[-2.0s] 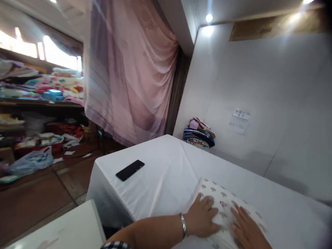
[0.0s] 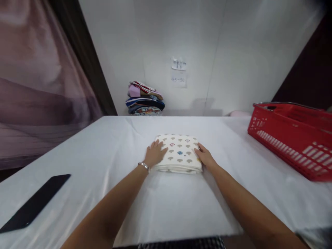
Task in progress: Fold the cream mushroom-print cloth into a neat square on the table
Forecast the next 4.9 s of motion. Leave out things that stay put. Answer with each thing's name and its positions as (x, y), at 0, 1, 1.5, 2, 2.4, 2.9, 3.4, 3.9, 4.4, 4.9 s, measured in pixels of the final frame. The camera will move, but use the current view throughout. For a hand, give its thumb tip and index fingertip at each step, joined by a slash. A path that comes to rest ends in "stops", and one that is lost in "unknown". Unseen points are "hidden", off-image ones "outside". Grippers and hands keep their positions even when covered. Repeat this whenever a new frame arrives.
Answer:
right hand: (195, 149)/(197, 143) (198, 157)/(198, 154) (197, 160)/(200, 162) (199, 159)/(202, 161) (201, 155)/(201, 153) (197, 151)/(197, 150) (196, 152)/(194, 151) (196, 153)/(193, 152) (196, 153)/(192, 152) (196, 150)/(194, 150)

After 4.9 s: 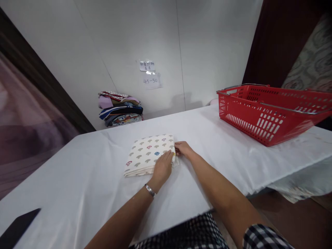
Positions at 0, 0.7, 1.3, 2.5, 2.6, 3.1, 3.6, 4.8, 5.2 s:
cream mushroom-print cloth: (150, 154) (151, 154) (151, 154) (148, 157) (148, 156) (146, 159) (144, 160) stops
left hand: (167, 163)/(174, 153) (168, 165)/(175, 156) (175, 167)/(176, 158) (158, 183)/(157, 173) (159, 178)/(156, 170) (146, 185)/(145, 179) (151, 178)/(149, 175) (150, 175)/(152, 172) (155, 175)/(155, 173)
right hand: (173, 147)/(171, 147) (175, 143)/(172, 142) (174, 142)/(172, 141) (174, 150)/(168, 145) (174, 149)/(169, 145) (172, 160)/(166, 152) (166, 168)/(160, 163) (164, 163)/(160, 166) (163, 162)/(161, 166)

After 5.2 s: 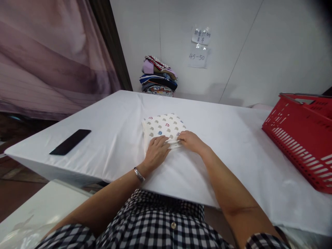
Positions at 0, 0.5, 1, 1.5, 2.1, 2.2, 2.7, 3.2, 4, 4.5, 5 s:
left hand: (169, 148)/(170, 147) (166, 145)/(168, 147) (164, 144)/(166, 144) (164, 148)/(168, 148) (163, 145)/(165, 147) (164, 145)/(166, 146) (165, 146)/(168, 148) (165, 146)/(168, 147) (163, 142)/(164, 144) (169, 145)/(170, 147) (168, 141)/(166, 144)
right hand: (181, 141)/(178, 144) (179, 146)/(176, 143) (179, 139)/(177, 140) (180, 143)/(177, 139) (191, 143)/(185, 135) (190, 143)/(185, 134) (192, 141)/(185, 135) (179, 144)/(176, 139) (178, 142)/(176, 138) (179, 134)/(176, 133) (175, 135)/(172, 133)

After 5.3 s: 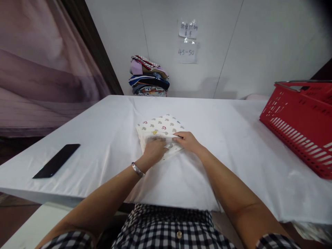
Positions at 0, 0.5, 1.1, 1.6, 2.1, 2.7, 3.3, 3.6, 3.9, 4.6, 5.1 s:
cream mushroom-print cloth: (161, 133) (161, 134) (162, 135) (161, 136) (161, 137) (162, 136) (164, 139) (176, 141) (176, 141) (174, 145) (172, 129)
left hand: (167, 148)/(165, 149) (163, 145)/(164, 147) (161, 148)/(163, 144) (154, 153)/(154, 153) (152, 159)/(157, 155) (155, 160)/(159, 155) (151, 153)/(147, 146) (165, 157)/(166, 151) (146, 134)/(144, 131) (151, 138)/(148, 143) (151, 129)/(147, 128)
right hand: (175, 139)/(171, 138) (175, 139)/(171, 139) (177, 143)/(169, 138) (178, 145)/(168, 145) (179, 146)/(170, 146) (191, 144)/(184, 142) (190, 140)/(190, 133) (210, 130)/(210, 126) (194, 136)/(192, 132) (197, 134)/(198, 125) (192, 118)/(194, 113)

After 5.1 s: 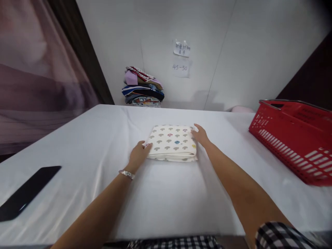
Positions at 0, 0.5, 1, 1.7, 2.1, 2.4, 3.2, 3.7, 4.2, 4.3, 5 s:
left hand: (151, 143)/(146, 142) (158, 152)/(158, 149) (164, 153)/(166, 152) (165, 154)/(166, 152) (164, 153)/(165, 153) (164, 151)/(165, 153) (165, 153)/(166, 154) (165, 152)/(165, 154) (164, 153)/(170, 153) (166, 154)/(171, 156) (175, 155)/(176, 155)
right hand: (192, 131)/(193, 125) (193, 152)/(191, 149) (190, 153)/(186, 152) (192, 152)/(190, 154) (189, 155)/(186, 153) stops

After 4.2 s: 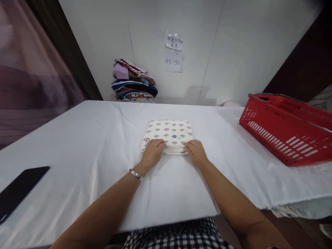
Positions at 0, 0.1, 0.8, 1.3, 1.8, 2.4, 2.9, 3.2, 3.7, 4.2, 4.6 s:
left hand: (162, 147)/(167, 147) (163, 148)/(169, 149) (172, 148)/(173, 149) (172, 146)/(173, 148) (173, 147)/(173, 149) (168, 148)/(169, 148) stops
right hand: (186, 147)/(183, 146) (186, 147)/(183, 146) (186, 147)/(182, 145) (183, 149)/(181, 144) (184, 147)/(180, 145) (185, 148)/(181, 147) (184, 150)/(181, 148) (182, 150)/(179, 147) (183, 148)/(180, 147) (182, 151)/(180, 149) (181, 151)/(179, 148)

